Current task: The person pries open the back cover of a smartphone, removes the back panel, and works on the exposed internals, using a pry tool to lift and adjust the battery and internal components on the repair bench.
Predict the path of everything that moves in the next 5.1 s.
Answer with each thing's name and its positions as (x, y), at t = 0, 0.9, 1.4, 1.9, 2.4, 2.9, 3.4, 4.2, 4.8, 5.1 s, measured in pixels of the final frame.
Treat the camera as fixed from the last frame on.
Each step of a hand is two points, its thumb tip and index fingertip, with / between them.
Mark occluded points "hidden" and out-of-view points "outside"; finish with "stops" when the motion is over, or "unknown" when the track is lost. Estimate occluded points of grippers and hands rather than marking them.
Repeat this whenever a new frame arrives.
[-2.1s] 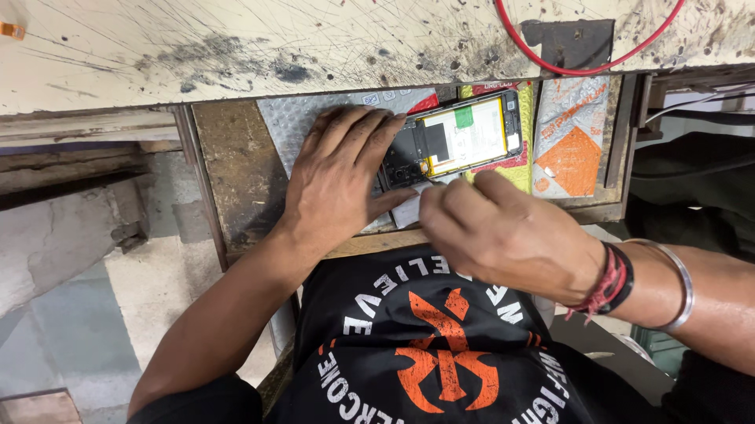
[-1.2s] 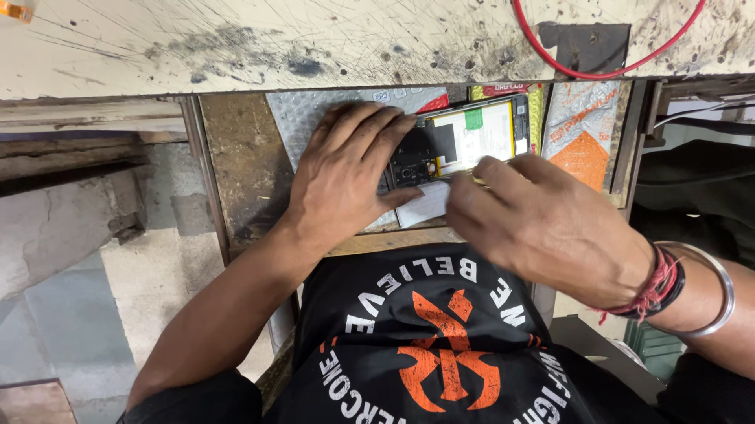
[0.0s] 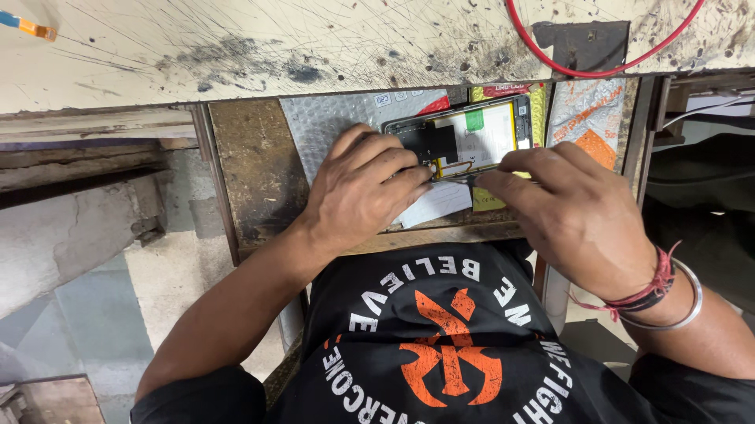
opened smartphone frame with exposed battery: (458, 141) (468, 135) (472, 135) (473, 134) (469, 140) (465, 139) (470, 132) (485, 128) (464, 133) (460, 133)
black-handled metal tweezers: (470, 178) (507, 168) (511, 168) (515, 166) (480, 157) (468, 155) hidden hidden hidden hidden
left hand: (425, 191)/(423, 172) (443, 185)/(438, 181) (444, 180)/(441, 175) (450, 168)/(445, 159) (401, 142)/(396, 128) (404, 149)/(407, 133) (405, 150)/(418, 137) (352, 19)/outside (420, 167)/(421, 135) (419, 169)/(418, 139)
right hand: (526, 205)/(489, 177) (541, 185)/(531, 166) (544, 182)/(540, 164) (546, 181)/(541, 163) (508, 175)/(497, 155) (502, 173)/(479, 148) (472, 190)/(479, 173) (489, 189)/(489, 167) (491, 182)/(481, 160) (495, 186)/(482, 169)

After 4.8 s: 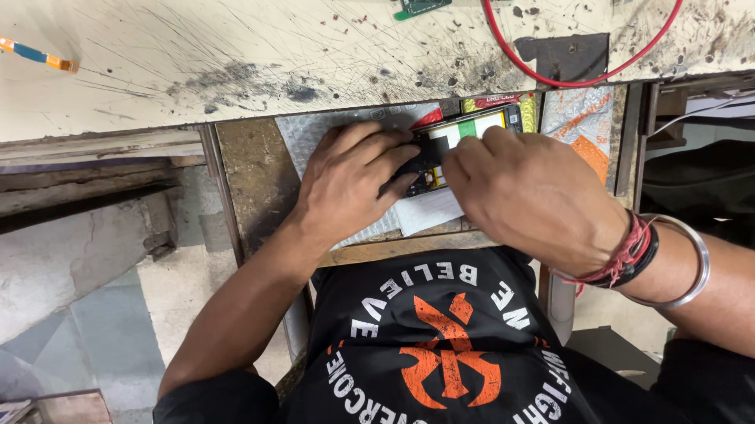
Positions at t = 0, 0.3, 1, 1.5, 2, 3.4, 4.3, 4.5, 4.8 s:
opened smartphone frame with exposed battery: (451, 144) (448, 144) (449, 150) (443, 150) (409, 179) (445, 192) (451, 193) (445, 187) (447, 174)
left hand: (411, 177)/(411, 147) (410, 178)/(409, 150) (386, 155)/(398, 146) (387, 157)/(391, 146) (384, 154)/(395, 145) (419, 165)/(434, 153) (429, 162)/(437, 154) (421, 161)/(433, 153) (402, 158)/(412, 151)
right hand: (475, 189)/(464, 168) (479, 192)/(466, 177) (480, 156)/(465, 135) (475, 152)/(452, 129) (444, 154)/(444, 139) (493, 172)/(502, 158) (501, 176)/(517, 163) (501, 176)/(509, 164) (498, 170)/(492, 157)

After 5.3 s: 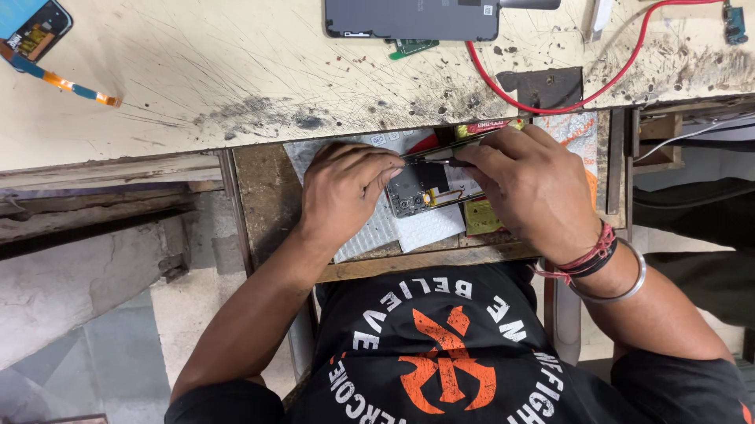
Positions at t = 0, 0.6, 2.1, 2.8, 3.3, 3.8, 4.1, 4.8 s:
opened smartphone frame with exposed battery: (449, 177) (451, 177) (457, 172) (428, 178) (395, 188) (393, 193) (399, 201) (406, 204)
black-handled metal tweezers: (453, 163) (455, 164) (486, 176) (418, 157) hidden hidden hidden hidden
left hand: (397, 170)/(397, 163) (400, 169)/(398, 162) (338, 76)/(350, 51) (401, 227)/(381, 150) (396, 225)/(379, 153) (398, 223)/(382, 159) (407, 225)/(388, 167) (413, 226)/(393, 163)
right hand: (471, 173)/(463, 153) (468, 176)/(465, 158) (492, 188)/(494, 168) (449, 177)/(428, 159) (417, 193)/(407, 176) (418, 181)/(424, 167) (426, 182)/(435, 173) (438, 187)/(439, 171)

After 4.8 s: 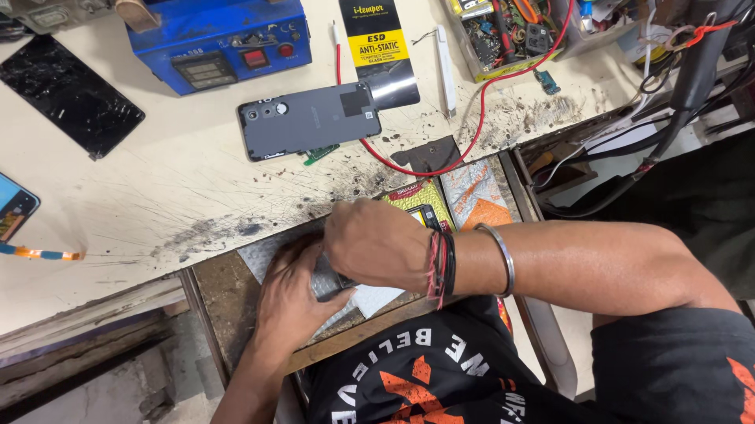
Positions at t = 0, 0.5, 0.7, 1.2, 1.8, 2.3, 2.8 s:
opened smartphone frame with exposed battery: (340, 276) (338, 279) (342, 276) (337, 263) (364, 253) (381, 246) (374, 249)
black-handled metal tweezers: hidden hidden hidden hidden (347, 245) (374, 257) (367, 259)
left hand: (350, 292)/(321, 245) (351, 290)/(321, 240) (349, 292)/(318, 241) (338, 296)/(311, 239) (311, 257)/(312, 247) (321, 255)/(323, 242) (311, 247)/(309, 237)
right hand: (347, 257)/(345, 244) (346, 261)/(347, 250) (348, 259)/(350, 248) (341, 253)/(336, 243) (374, 248)/(356, 239) (397, 263)/(379, 252) (387, 262)/(374, 254)

